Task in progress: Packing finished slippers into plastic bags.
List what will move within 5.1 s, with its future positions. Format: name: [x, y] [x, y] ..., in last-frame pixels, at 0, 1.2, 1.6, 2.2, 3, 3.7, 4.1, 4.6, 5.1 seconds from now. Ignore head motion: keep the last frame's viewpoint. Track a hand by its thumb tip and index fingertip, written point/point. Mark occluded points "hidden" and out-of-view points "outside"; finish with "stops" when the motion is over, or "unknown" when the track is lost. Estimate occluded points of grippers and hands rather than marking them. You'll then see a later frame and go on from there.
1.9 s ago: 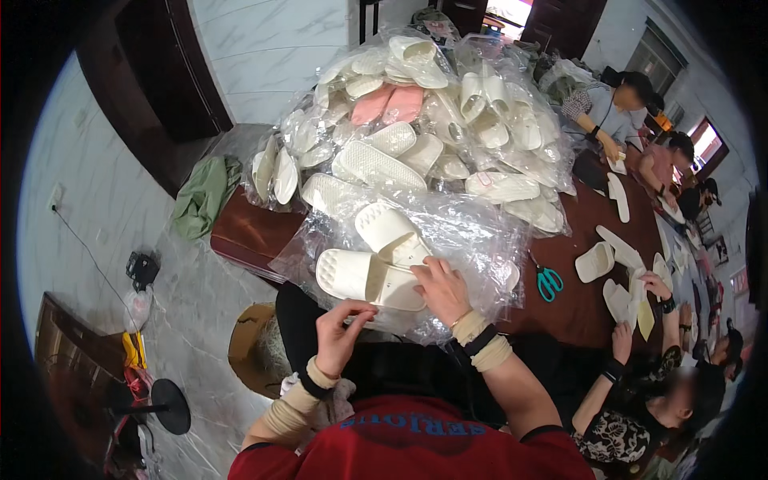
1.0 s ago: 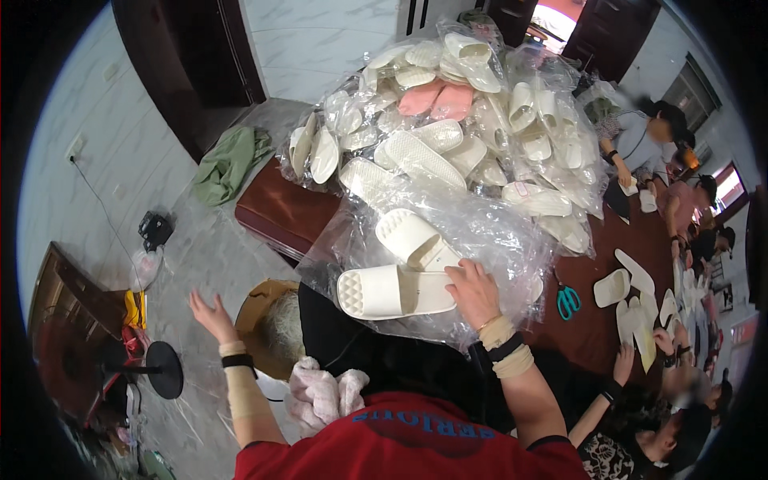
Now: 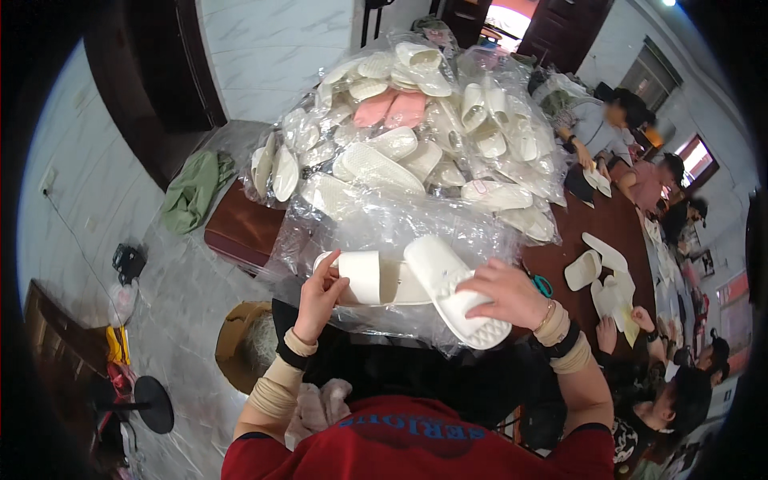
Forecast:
white slipper: [454, 292] [619, 205] [619, 205] hidden hidden hidden hidden hidden hidden
stack of clear plastic bags: [402, 246] [416, 270] [425, 266] [432, 257] [435, 255] [441, 244] [434, 250] [451, 254] [443, 256]
left hand: [348, 281]/[341, 251] [388, 281]/[379, 254] [387, 284]/[381, 254] [414, 276]/[396, 245] [388, 247]/[392, 237] [394, 247]/[398, 224] [399, 262]/[411, 233] [397, 277]/[406, 251] [393, 282]/[405, 253]
right hand: [469, 314]/[458, 288] [532, 288]/[542, 268] [500, 288]/[522, 269] [458, 275]/[463, 244] [483, 295]/[482, 277] [467, 309]/[466, 282] [468, 273]/[466, 266] [493, 293]/[508, 289] [484, 293]/[496, 297]

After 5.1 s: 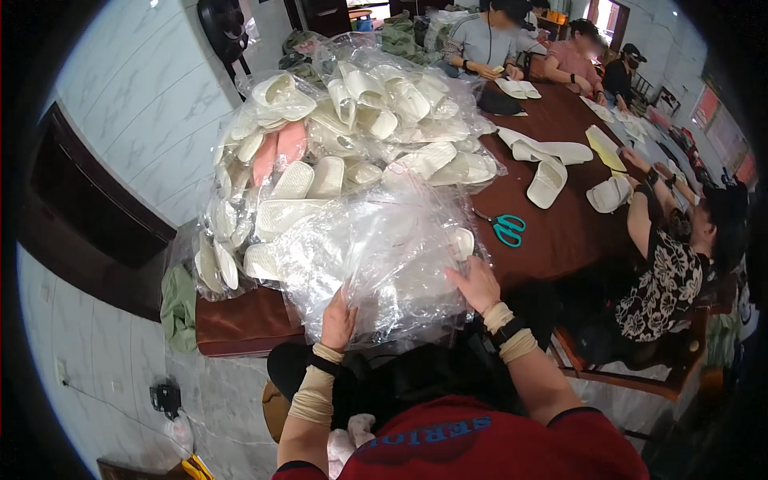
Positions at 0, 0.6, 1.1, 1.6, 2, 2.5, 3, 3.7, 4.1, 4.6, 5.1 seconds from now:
pair of white slippers: hidden [446, 253] [410, 256] [463, 215] [540, 189] [547, 193] stops
white slipper: [271, 260] [271, 260] [271, 260] [271, 260] [271, 260] [271, 260] [271, 260] [275, 224] [386, 275] [397, 275] [397, 277]
white slipper: hidden hidden hidden hidden [291, 217] [291, 217] [291, 217] [276, 181] [355, 231] [366, 232] [371, 233]
stack of clear plastic bags: [386, 258] [383, 246] [327, 227] [344, 232] [386, 265] [391, 254] [395, 278] [398, 271] stops
clear plastic bag: hidden hidden hidden hidden [281, 244] [281, 244] [274, 247] [283, 205] [380, 256] [391, 255] [391, 256]
left hand: [356, 307]/[349, 277] [386, 314]/[359, 274] [326, 285]/[329, 282] [334, 296]/[332, 285] [380, 313]/[383, 274] [371, 282]/[357, 252] [376, 283]/[362, 258] [372, 283]/[358, 260] [378, 285]/[367, 261] [378, 290]/[357, 262] [333, 278]/[348, 255]
right hand: [445, 270]/[462, 264] [418, 238]/[413, 241] [403, 251]/[403, 245] [466, 222]/[468, 200] [517, 180]/[520, 163] [414, 313]/[408, 282] [304, 258]/[297, 247] [266, 177]/[261, 139] [442, 291]/[447, 272] [447, 237]/[455, 234] [468, 237]/[459, 234]

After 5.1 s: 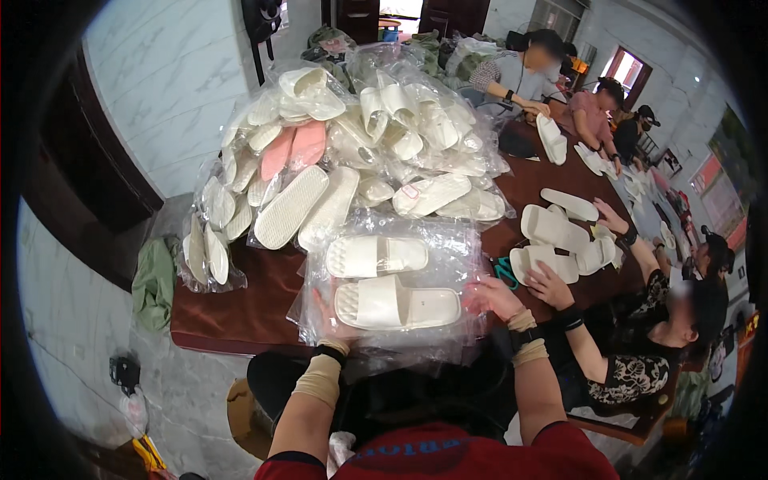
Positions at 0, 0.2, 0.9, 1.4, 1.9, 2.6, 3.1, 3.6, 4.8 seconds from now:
white slipper: [396, 305] [394, 304] [369, 301] [398, 306] [412, 310] [427, 275] [394, 308] stops
white slipper: [377, 256] [375, 256] [356, 256] [379, 265] [387, 272] [425, 220] [383, 260] stops
teal-handled scissors: [504, 272] [504, 272] [504, 272] [504, 272] [504, 272] [504, 272] [510, 269] [494, 276] [376, 300]
clear plastic bag: [394, 283] [391, 282] [381, 280] [365, 287] [379, 285] [384, 298] hidden hidden hidden
left hand: [333, 296]/[349, 273] [370, 306]/[355, 274] [368, 308]/[357, 278] [338, 311]/[333, 282] [353, 302]/[343, 276] [354, 299]/[343, 273] [349, 297]/[340, 271] [325, 295]/[333, 282] [334, 291]/[336, 286]
right hand: [476, 279]/[466, 274] [474, 269]/[465, 260] [382, 278]/[372, 266] [402, 274]/[395, 274] [408, 286]/[400, 282] [436, 259]/[430, 246] [512, 277]/[508, 261] [496, 287]/[505, 267] [385, 306]/[380, 278]

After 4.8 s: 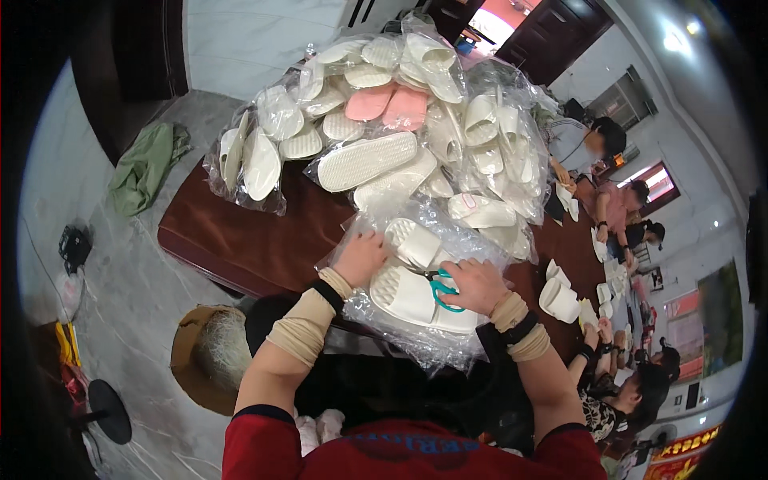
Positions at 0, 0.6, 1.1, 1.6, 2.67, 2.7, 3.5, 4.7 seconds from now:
white slipper: [420, 301] [420, 301] [420, 301] [420, 301] [420, 301] [420, 301] [465, 306] [557, 309]
white slipper: hidden hidden hidden [523, 244] [523, 244] [523, 244] [523, 244] [503, 238]
teal-handled scissors: [442, 288] [439, 270] [489, 298] [521, 316] stops
clear plastic bag: hidden hidden hidden hidden [525, 246] [525, 246] [525, 246] [504, 239]
left hand: [383, 261]/[387, 257] [379, 234]/[377, 230] [189, 290]/[192, 294] [203, 350]/[190, 331] [304, 352]/[306, 339] [286, 353]/[287, 338] [392, 272]/[398, 246] [387, 273]/[390, 245]
right hand: [442, 297]/[446, 269] [443, 277]/[446, 257] [500, 304]/[503, 297] [462, 271]/[462, 270] [453, 306]/[449, 301] [448, 305]/[444, 300] [474, 312]/[481, 302] [526, 246]/[522, 255]

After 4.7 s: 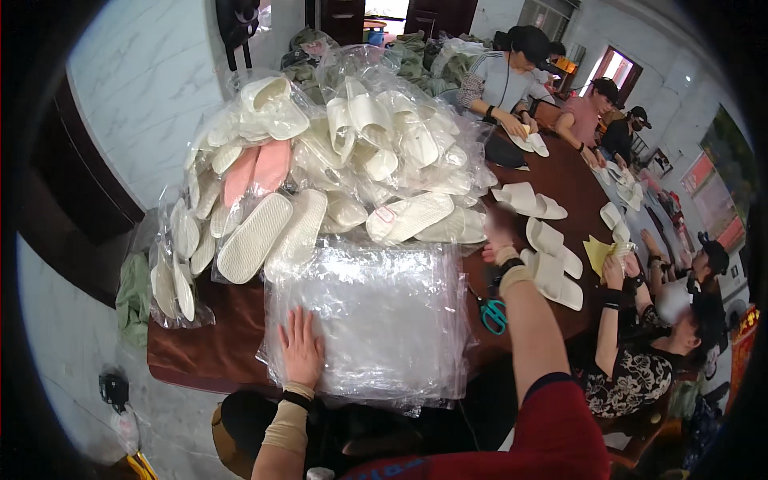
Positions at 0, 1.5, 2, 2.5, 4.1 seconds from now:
white slipper: [462, 226] [361, 335] [366, 335] [366, 335] [347, 355]
white slipper: hidden [360, 292] [363, 291] [363, 291] [329, 312]
clear plastic bag: [466, 224] [366, 310] [369, 316] [372, 314] [332, 326]
left hand: [320, 337]/[309, 310] [320, 338]/[315, 315] [322, 336]/[314, 312] [324, 337]/[321, 317] [279, 323]/[277, 303]
right hand: [489, 224]/[491, 234] [432, 261]/[430, 263] [440, 336]/[444, 331] [464, 307]/[474, 297] [351, 333]/[334, 325]

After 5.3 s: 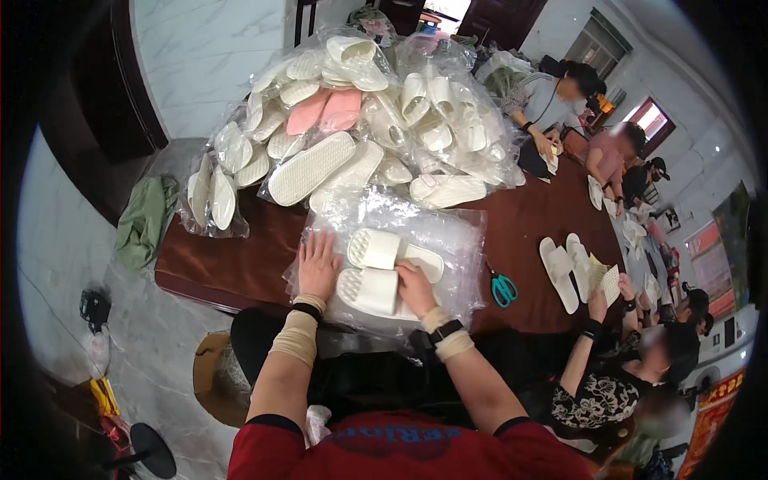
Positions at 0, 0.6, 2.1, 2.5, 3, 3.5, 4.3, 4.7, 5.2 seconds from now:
white slipper: [382, 294] [383, 299] [383, 299] [383, 299] [383, 299] [383, 299] [420, 264] [438, 244] hidden
white slipper: [394, 254] [388, 255] [388, 255] [388, 255] [388, 255] [388, 255] [388, 255] [422, 222] hidden
teal-handled scissors: [502, 287] [501, 283] [426, 279] [428, 279] [481, 282] [488, 285] stops
left hand: [340, 255]/[334, 232] [330, 256]/[330, 243] [414, 278]/[413, 278] [412, 277]/[410, 279] [259, 294]/[265, 294] [208, 354]/[194, 337] [351, 276]/[342, 247] stops
right hand: [400, 275]/[395, 265] [496, 294]/[501, 277] [431, 292]/[435, 270] [434, 290]/[441, 268] [485, 281]/[487, 272] [392, 296]/[392, 288] [423, 287]/[424, 274] [444, 250]/[449, 240] [451, 139]/[445, 110]

